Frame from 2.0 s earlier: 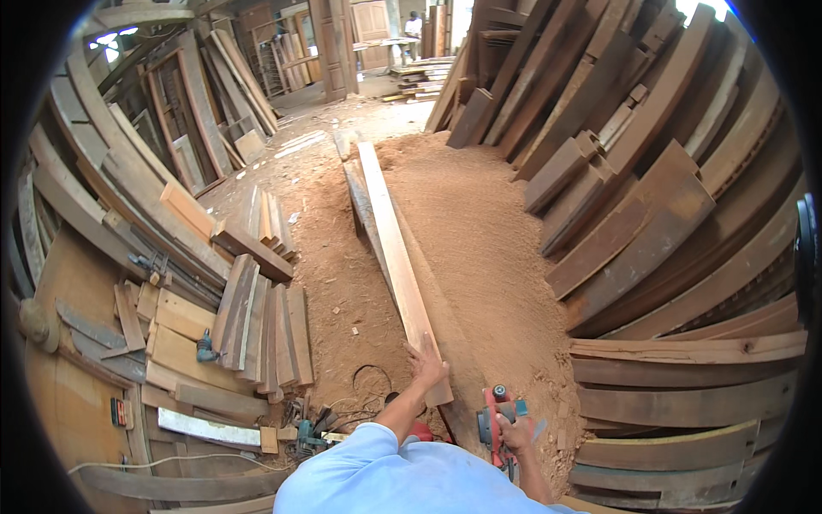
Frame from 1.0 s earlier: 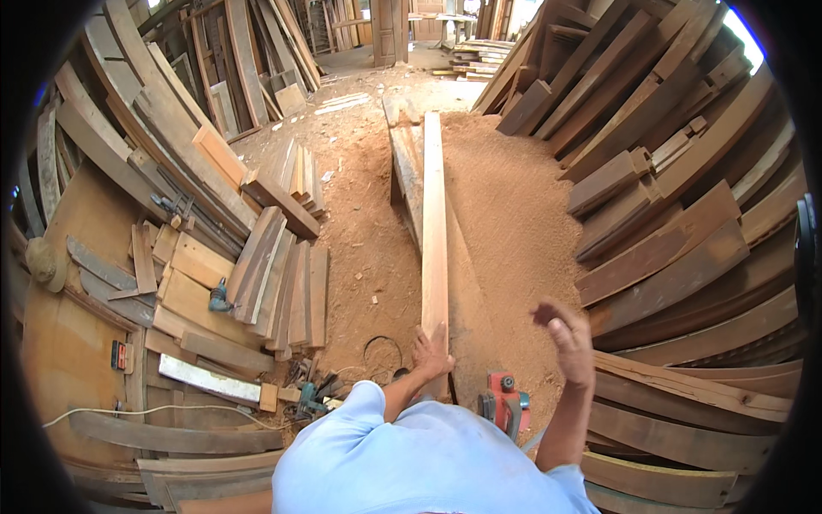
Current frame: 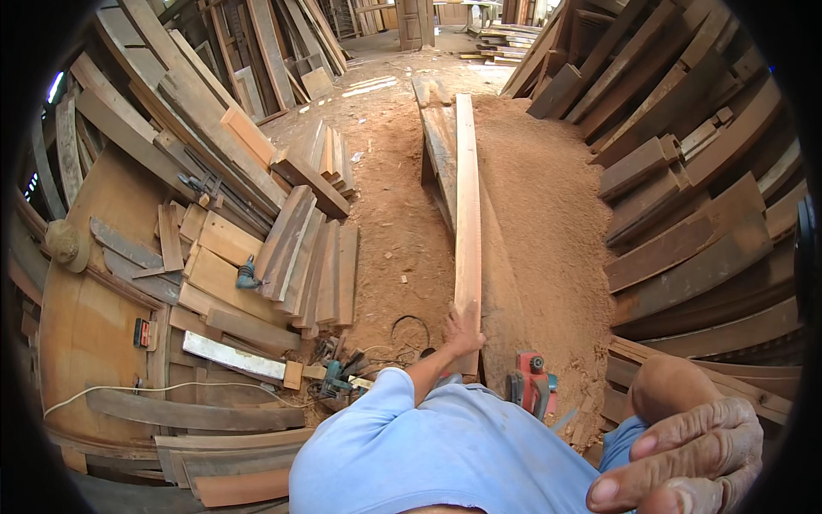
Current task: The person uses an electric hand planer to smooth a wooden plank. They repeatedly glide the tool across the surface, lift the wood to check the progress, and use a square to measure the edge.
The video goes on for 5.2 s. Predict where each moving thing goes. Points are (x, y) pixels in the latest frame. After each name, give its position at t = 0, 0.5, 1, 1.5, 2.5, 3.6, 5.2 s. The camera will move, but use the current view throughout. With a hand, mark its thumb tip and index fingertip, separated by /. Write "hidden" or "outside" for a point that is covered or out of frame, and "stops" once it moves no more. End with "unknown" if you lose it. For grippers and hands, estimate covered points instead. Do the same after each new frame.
long pale wooden plank: (469, 212) (467, 213) (469, 212) (467, 210) (443, 207) (473, 209) (482, 230)
left hand: (478, 338)/(469, 302) (480, 338)/(469, 302) (480, 338)/(471, 302) (482, 336)/(471, 299) (377, 310)/(363, 274) (397, 225)/(383, 203) (485, 217)/(478, 185)
right hand: outside outside outside (682, 454)/(669, 439) (532, 330)/(535, 326) (537, 326)/(542, 327) (532, 413)/(544, 418)

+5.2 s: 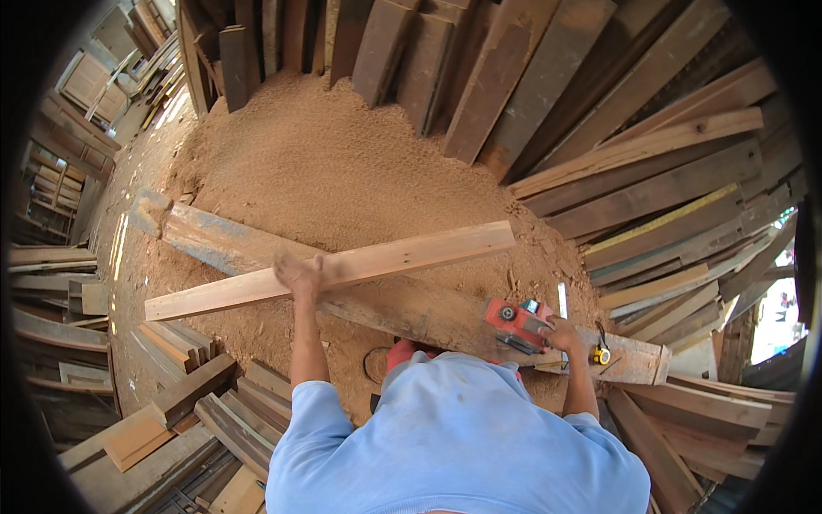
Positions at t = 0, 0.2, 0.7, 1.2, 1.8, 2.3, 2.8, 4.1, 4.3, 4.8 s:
long pale wooden plank: (331, 271) (346, 265) (309, 277) (319, 267) (311, 276) (330, 300) (323, 300) (360, 308) (357, 308) (347, 327)
red electric hand planer: (520, 324) (518, 325) (526, 323) (565, 336) (574, 337) stops
left hand: (319, 258)/(279, 244) (431, 255)/(411, 212) (442, 257)/(435, 217) (437, 254)/(430, 217) (445, 277)/(442, 232) (442, 335)/(447, 296) (447, 334)/(456, 300) (462, 340)/(468, 316) (474, 347)/(470, 332) (468, 350)/(462, 355)
right hand: (541, 332)/(550, 317) (533, 343)/(544, 327) (540, 341)/(542, 330) (572, 354)/(579, 344) (578, 337)/(592, 329) (481, 328)/(485, 299) (481, 328)/(488, 307) (506, 327)/(506, 305) (486, 334)/(490, 303) (475, 353)/(470, 319)

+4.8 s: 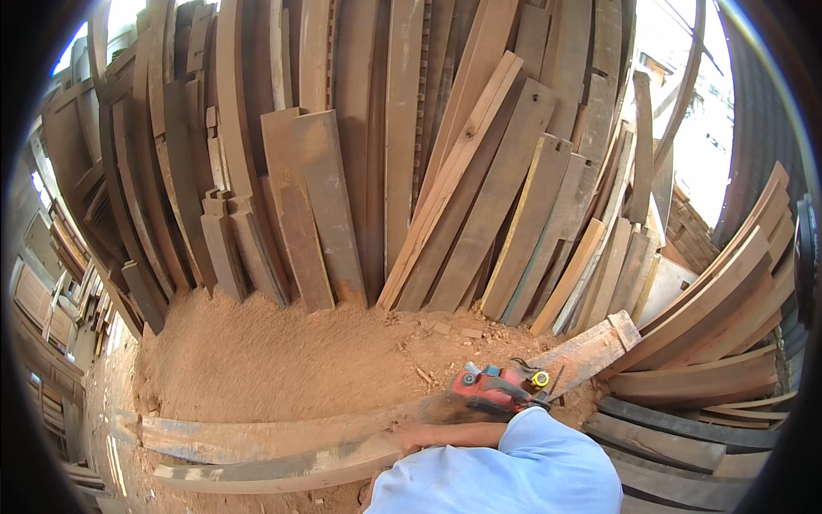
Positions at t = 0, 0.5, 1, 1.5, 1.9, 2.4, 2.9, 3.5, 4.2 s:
long pale wooden plank: (283, 474) (308, 512) outside outside outside outside outside outside outside
left hand: (395, 454)/(397, 459) (351, 461)/(355, 442) (379, 487)/(391, 459) outside/(301, 502) outside/(273, 510) outside/(284, 508) outside/(320, 507) outside outside/(282, 510)
right hand: (399, 453)/(379, 430) (382, 446)/(352, 433) (389, 461)/(380, 448) outside/(256, 484) outside/(212, 492) outside/(256, 492) outside outside (257, 501)/(258, 490)

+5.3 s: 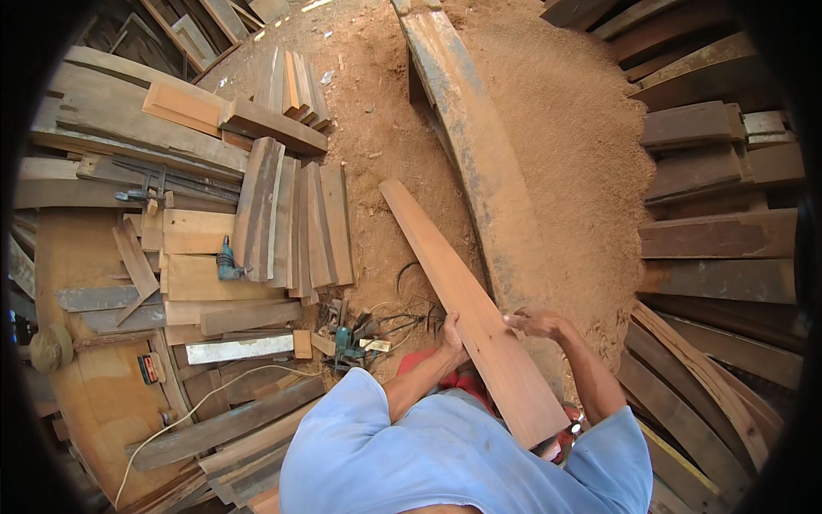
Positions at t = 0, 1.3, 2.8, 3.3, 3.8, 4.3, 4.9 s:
long pale wooden plank: (452, 283) (449, 268) (487, 150) (470, 168) (476, 156) (480, 151) (482, 158)
left hand: (456, 310)/(476, 306) (438, 281)/(459, 282) (468, 172)/(472, 173) (487, 181)/(453, 168) (515, 205)/(484, 168) (522, 226)/(492, 186) (499, 233)/(472, 213)
right hand: (506, 320)/(514, 319) (501, 362)/(522, 329) (530, 362)/(559, 336) (519, 360)/(553, 331) (515, 379)/(545, 360) (515, 395)/(545, 379) (506, 355)/(537, 335)

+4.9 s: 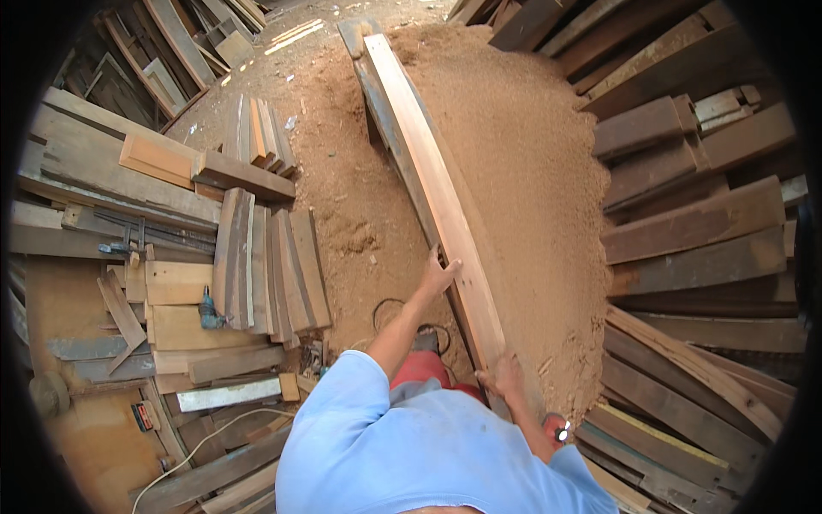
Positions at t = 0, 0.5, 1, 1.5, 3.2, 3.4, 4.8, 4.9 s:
long pale wooden plank: (439, 193) (444, 196) (445, 192) (451, 162) (410, 154) (391, 157) (467, 194) (462, 193)
left hand: (462, 263)/(436, 246) (473, 347)/(482, 349) (473, 357)/(491, 354) (465, 373)/(500, 333) (421, 421)/(462, 332) (415, 420)/(455, 329) (491, 336)/(520, 329) (488, 336)/(516, 331)
right hand: (481, 377)/(510, 355) (483, 382)/(513, 346) (499, 406)/(536, 362) (518, 435)/(621, 362) (566, 502)/(637, 436) (547, 489)/(601, 460) (543, 410)/(567, 348) (533, 410)/(560, 349)

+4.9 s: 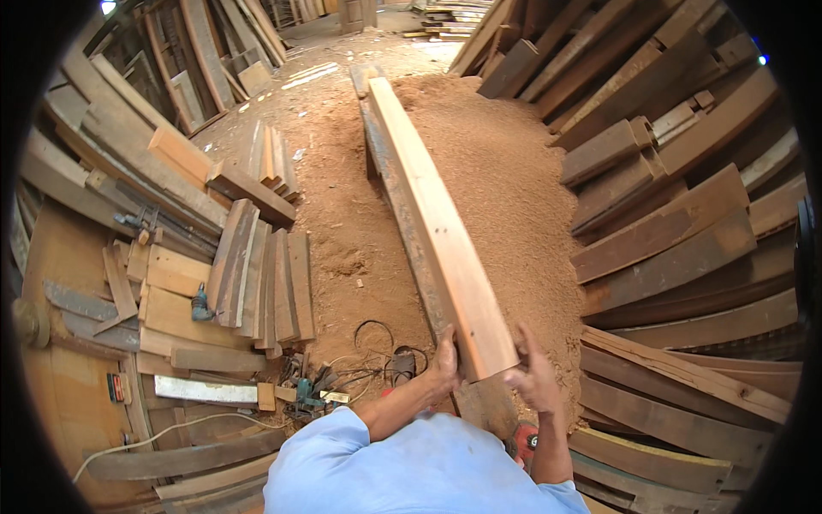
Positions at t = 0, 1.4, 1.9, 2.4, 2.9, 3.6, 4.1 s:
long pale wooden plank: (434, 206) (415, 230) (424, 238) (420, 220) stops
red electric hand planer: (525, 442) (514, 452) (526, 429) (479, 369) (436, 286) (415, 213) (467, 363)
left hand: (450, 322)/(478, 322) (464, 315)/(444, 284) (465, 319)/(450, 290) (454, 443)/(465, 425) (426, 405)/(427, 400) (398, 375)/(393, 376) (418, 391)/(405, 386)
right hand: (489, 376)/(516, 325) (506, 474)/(516, 470) (529, 431)/(529, 434) (492, 373)/(485, 379) (439, 284)/(442, 302) (415, 205)/(416, 217) (467, 374)/(467, 372)

